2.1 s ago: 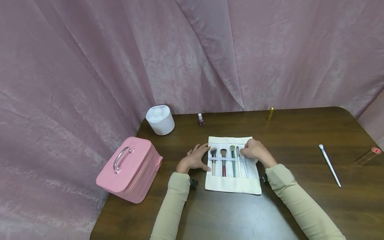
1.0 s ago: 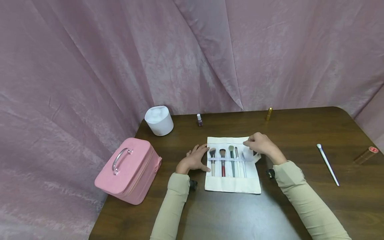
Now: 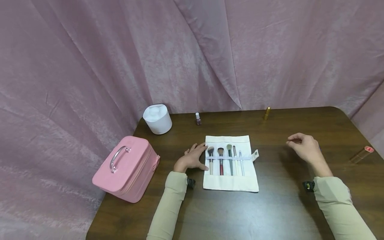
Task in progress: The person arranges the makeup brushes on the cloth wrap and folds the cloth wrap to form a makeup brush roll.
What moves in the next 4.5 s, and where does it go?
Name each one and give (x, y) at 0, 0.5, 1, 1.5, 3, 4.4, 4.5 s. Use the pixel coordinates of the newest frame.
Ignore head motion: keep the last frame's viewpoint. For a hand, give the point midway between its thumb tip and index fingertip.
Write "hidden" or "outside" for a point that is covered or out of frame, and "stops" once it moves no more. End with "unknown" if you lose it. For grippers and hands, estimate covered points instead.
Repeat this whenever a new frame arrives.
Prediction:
white makeup brush: (325, 164) (325, 164) (323, 163) (320, 162) (255, 133) (247, 150) (247, 151)
right hand: (284, 141) (308, 146) unknown

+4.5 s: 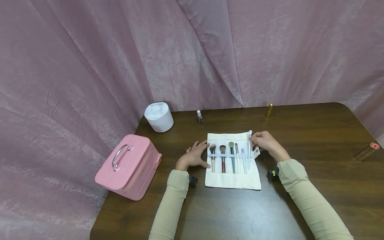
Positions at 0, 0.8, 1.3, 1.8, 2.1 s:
white makeup brush: (249, 149) (249, 159) (249, 161) (250, 161) hidden
right hand: (247, 141) (248, 153) (249, 153) (245, 141) (236, 147)

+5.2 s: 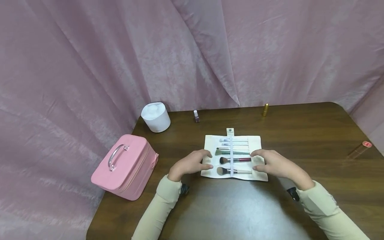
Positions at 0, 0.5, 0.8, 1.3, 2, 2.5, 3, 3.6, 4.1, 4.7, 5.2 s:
white cloth brush wrap: (234, 157) (233, 156) (233, 156) (232, 152) (233, 149) (233, 149) (232, 149) (232, 149) (232, 149) (233, 154) (234, 152)
left hand: (211, 161) (210, 170) (209, 168) (208, 165) (204, 149) (206, 146) (223, 159) (222, 159) (219, 155) (217, 154) (217, 147)
right hand: (249, 162) (251, 171) (252, 168) (252, 165) (255, 146) (252, 146) (250, 148) (242, 155) (246, 152) (243, 157) (243, 149)

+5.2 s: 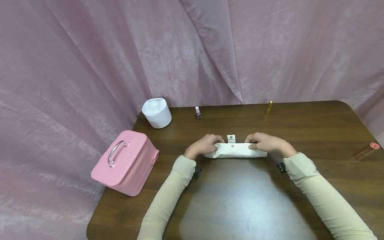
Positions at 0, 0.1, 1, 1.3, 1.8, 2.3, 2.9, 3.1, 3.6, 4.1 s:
left hand: (219, 146) (218, 145) (230, 152) stops
right hand: (245, 148) (244, 146) (236, 147) (233, 158) (234, 154) (232, 137) (230, 140) (230, 141) (232, 142) (233, 145)

